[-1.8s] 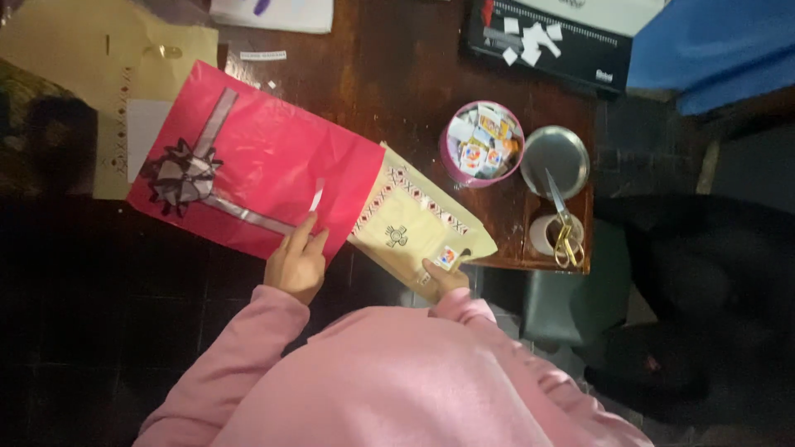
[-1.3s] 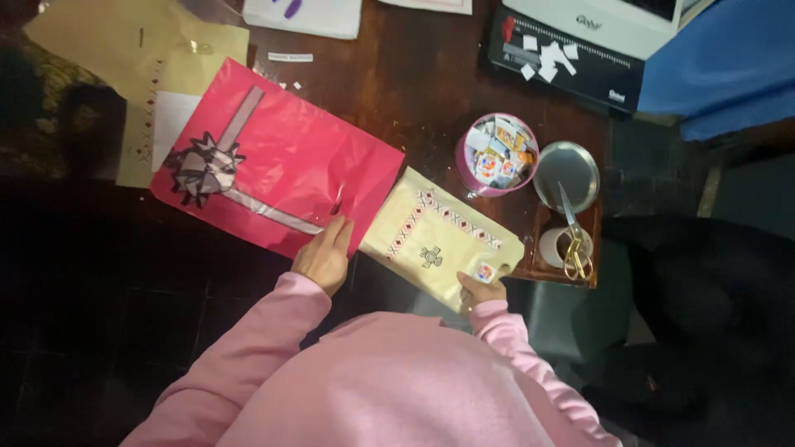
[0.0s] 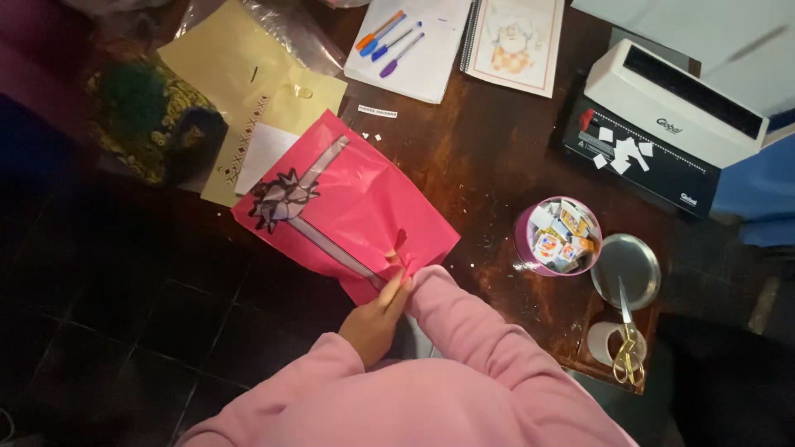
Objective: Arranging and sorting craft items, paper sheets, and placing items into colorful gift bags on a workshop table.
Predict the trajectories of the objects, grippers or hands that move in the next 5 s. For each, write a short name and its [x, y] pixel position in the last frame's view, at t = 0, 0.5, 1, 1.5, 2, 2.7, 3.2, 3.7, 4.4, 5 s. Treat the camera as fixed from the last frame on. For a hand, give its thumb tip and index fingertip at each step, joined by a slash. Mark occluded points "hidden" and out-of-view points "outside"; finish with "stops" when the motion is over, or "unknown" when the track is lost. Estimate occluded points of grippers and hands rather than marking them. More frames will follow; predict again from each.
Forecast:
pink gift bag with printed bow: [348, 209] [347, 215] [344, 218] [375, 230] [435, 124] [403, 132] [346, 22] [407, 149] [410, 155] [392, 88]
left hand: [391, 318]/[406, 281] [387, 344]/[398, 311] [432, 234]/[450, 217] [425, 194]/[431, 177] [279, 21]/outside [316, 95]/[310, 70] [380, 183]/[384, 138] [339, 169]/[339, 160] [349, 178]/[349, 178] [329, 133]/[333, 130]
right hand: [394, 260]/[401, 250] [426, 319]/[435, 308] [390, 322]/[386, 323] [390, 307]/[394, 302] [615, 132]/[630, 125] [584, 96]/[588, 91] [468, 7]/[474, 8] [617, 235]/[630, 218] [431, 234]/[437, 227] [418, 178]/[428, 171]

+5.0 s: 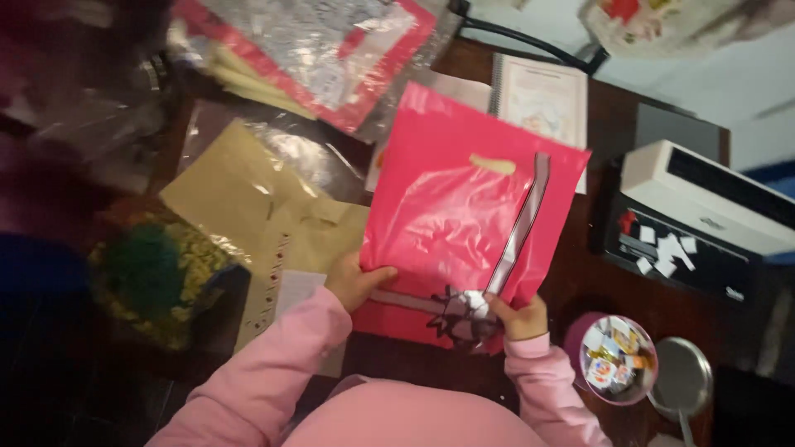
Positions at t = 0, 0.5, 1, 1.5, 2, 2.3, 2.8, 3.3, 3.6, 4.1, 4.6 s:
pink gift bag with printed bow: [462, 223] [448, 260] [473, 162] [426, 138] [424, 162] stops
black-and-white floral bag: [317, 31] [317, 31] [317, 31] [317, 31] [317, 31] [317, 31] [310, 2] [391, 62] [450, 201] [477, 290] [455, 337]
clear plastic pack of pink bags: [317, 47] [317, 47] [317, 47] [317, 47] [317, 47] [312, 18] [312, 22] [302, 43] [296, 61] stops
left hand: [392, 273]/[392, 262] [390, 282]/[388, 267] [409, 184]/[406, 166] [371, 156]/[363, 144] [360, 144]/[355, 109] [359, 119]/[355, 119] [351, 118]/[326, 112] [318, 124]/[330, 129] [337, 155]/[338, 161] [418, 336]/[439, 300] [426, 366]/[446, 338]
right hand: [487, 299]/[496, 289] [476, 309]/[486, 297] [498, 204]/[510, 192] [460, 165]/[482, 151] [478, 198]/[490, 186] [404, 151]/[403, 142] [362, 93]/[348, 75] [440, 162]/[431, 145] [484, 281]/[477, 272] [516, 373]/[512, 369] [533, 354]/[541, 341]

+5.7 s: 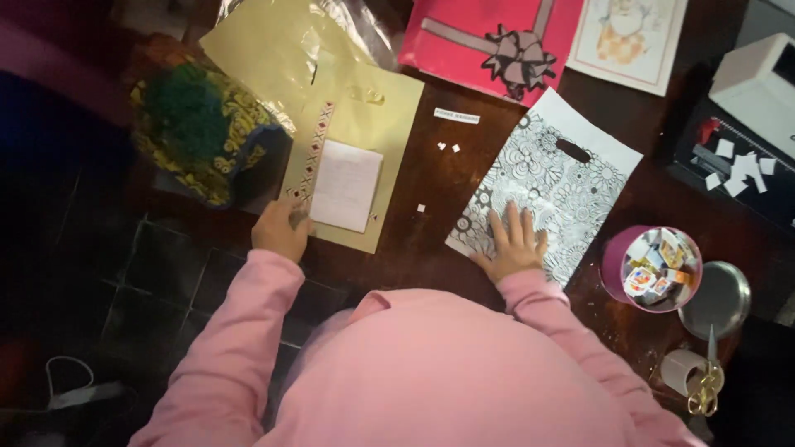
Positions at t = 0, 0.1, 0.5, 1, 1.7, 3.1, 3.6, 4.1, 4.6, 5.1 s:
pink gift bag with printed bow: [491, 35] [491, 35] [491, 35] [491, 35] outside outside outside [539, 37] [531, 149] outside
black-and-white floral bag: [544, 192] [544, 202] [540, 227] [567, 218] stops
white spiral notebook: hidden hidden hidden hidden [505, 82] outside outside stops
white printed name label strip: [456, 115] [456, 115] [456, 115] [455, 117] [487, 149] stops
left hand: [310, 222]/[300, 205] [311, 212]/[301, 194] [333, 189]/[324, 169] [332, 186]/[312, 139] [473, 48]/[482, 44] outside outside [455, 89]/[463, 78] [423, 224]/[437, 181] [292, 81]/[280, 59]
right hand: [470, 253]/[491, 208] [472, 269]/[491, 225] [474, 298]/[489, 251] [438, 182]/[459, 132] [496, 180]/[523, 152] [514, 30]/[506, 30] [456, 118]/[470, 80] [631, 122]/[559, 99] [544, 207]/[552, 192] [501, 140]/[517, 91]

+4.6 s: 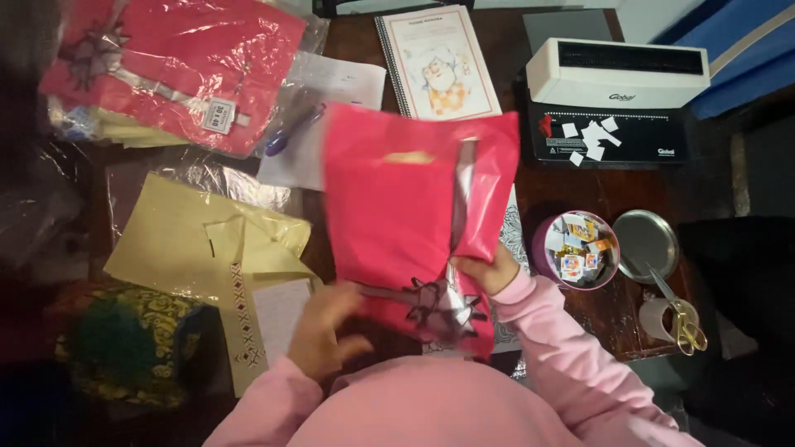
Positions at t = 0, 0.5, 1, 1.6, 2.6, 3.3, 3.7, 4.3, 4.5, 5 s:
pink gift bag with printed bow: [420, 223] [212, 178] [117, 233] [123, 228] [145, 253] hidden hidden [200, 131] stops
white spiral notebook: [317, 112] [317, 112] [332, 125] [340, 129] [356, 144] [367, 159] stops
bunch of colored pens: [292, 130] [292, 130] [292, 130] [292, 130] [292, 130] [292, 130] [292, 130] [292, 130] [333, 117] [353, 138]
left hand: [360, 335]/[352, 295] [205, 263]/[187, 251] [106, 299]/[92, 295] [139, 298]/[109, 294] [124, 316]/[112, 321] unknown
right hand: [454, 264]/[453, 249] [377, 246]/[367, 207] [363, 164]/[394, 158] [370, 163]/[399, 155] [385, 214]/[371, 182] [395, 269]/[387, 238] [393, 288]/[390, 255] [392, 291]/[391, 256] [393, 293]/[391, 258] [391, 301]/[391, 263]

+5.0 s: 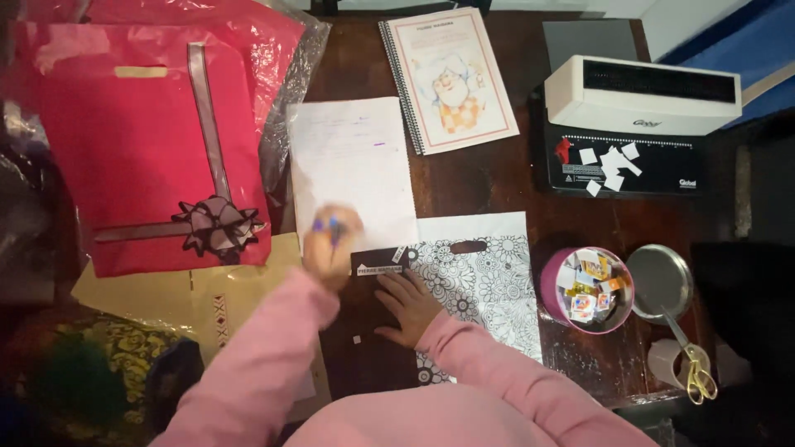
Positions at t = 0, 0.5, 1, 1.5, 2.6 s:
bunch of colored pens: [330, 228] [325, 282] [387, 305] [459, 196] [456, 189]
left hand: [349, 223]/[352, 225] [341, 280]/[343, 275] [407, 325]/[408, 313] [352, 292]/[355, 281] [245, 410]/[242, 404]
right hand: [379, 331]/[379, 290] [377, 332]/[378, 290] [395, 318]/[383, 289] [458, 193]/[464, 190] [444, 210]/[451, 181]

